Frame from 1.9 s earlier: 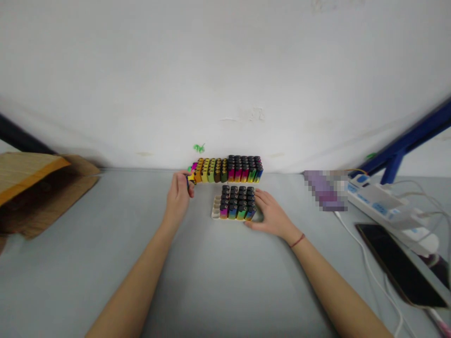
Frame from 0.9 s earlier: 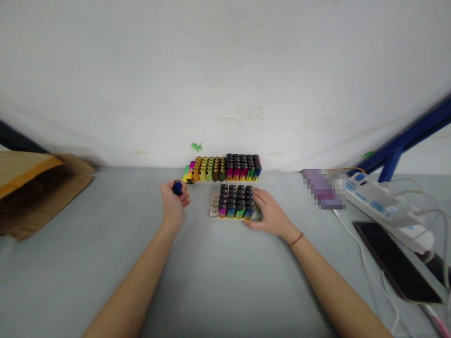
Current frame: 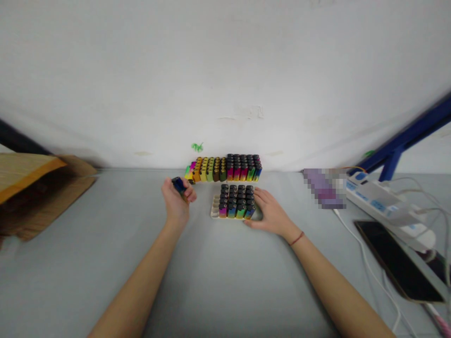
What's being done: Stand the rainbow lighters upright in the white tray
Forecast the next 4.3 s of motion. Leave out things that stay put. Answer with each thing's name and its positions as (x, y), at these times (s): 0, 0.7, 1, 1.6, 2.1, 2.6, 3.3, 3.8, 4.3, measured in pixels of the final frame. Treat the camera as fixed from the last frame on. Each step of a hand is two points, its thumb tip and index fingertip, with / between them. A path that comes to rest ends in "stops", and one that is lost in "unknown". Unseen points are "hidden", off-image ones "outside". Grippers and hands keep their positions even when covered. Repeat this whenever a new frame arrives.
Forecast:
blue-gold rainbow lighter: (179, 186) (211, 189) (214, 191) stops
green-yellow rainbow lighter: (187, 173) (187, 173) (187, 173) (187, 173) (187, 173) (187, 173) (171, 181) stops
left hand: (169, 172)/(184, 186) (211, 185)/(212, 182) (212, 188)/(215, 184) (213, 189)/(217, 183) (210, 187)/(211, 177) (179, 189)/(185, 177) (175, 184)/(172, 178) (175, 176)/(179, 176) (183, 175)/(184, 179)

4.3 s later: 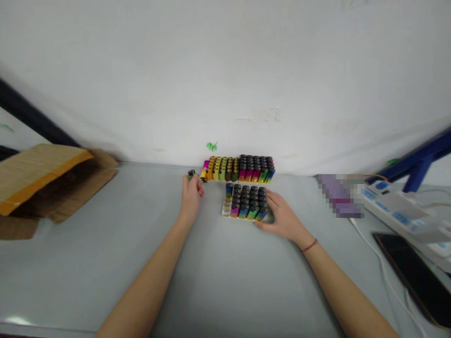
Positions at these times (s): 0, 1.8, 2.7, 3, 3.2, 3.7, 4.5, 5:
green-yellow rainbow lighter: (192, 177) (195, 185) (193, 185) (193, 184) (204, 187) (227, 193) stops
left hand: (197, 172)/(197, 176) (192, 178)/(199, 180) (192, 175)/(195, 183) (184, 168)/(194, 180) (212, 179)/(206, 178) (225, 194)/(224, 187) (225, 191)/(228, 184) (200, 179)/(203, 169)

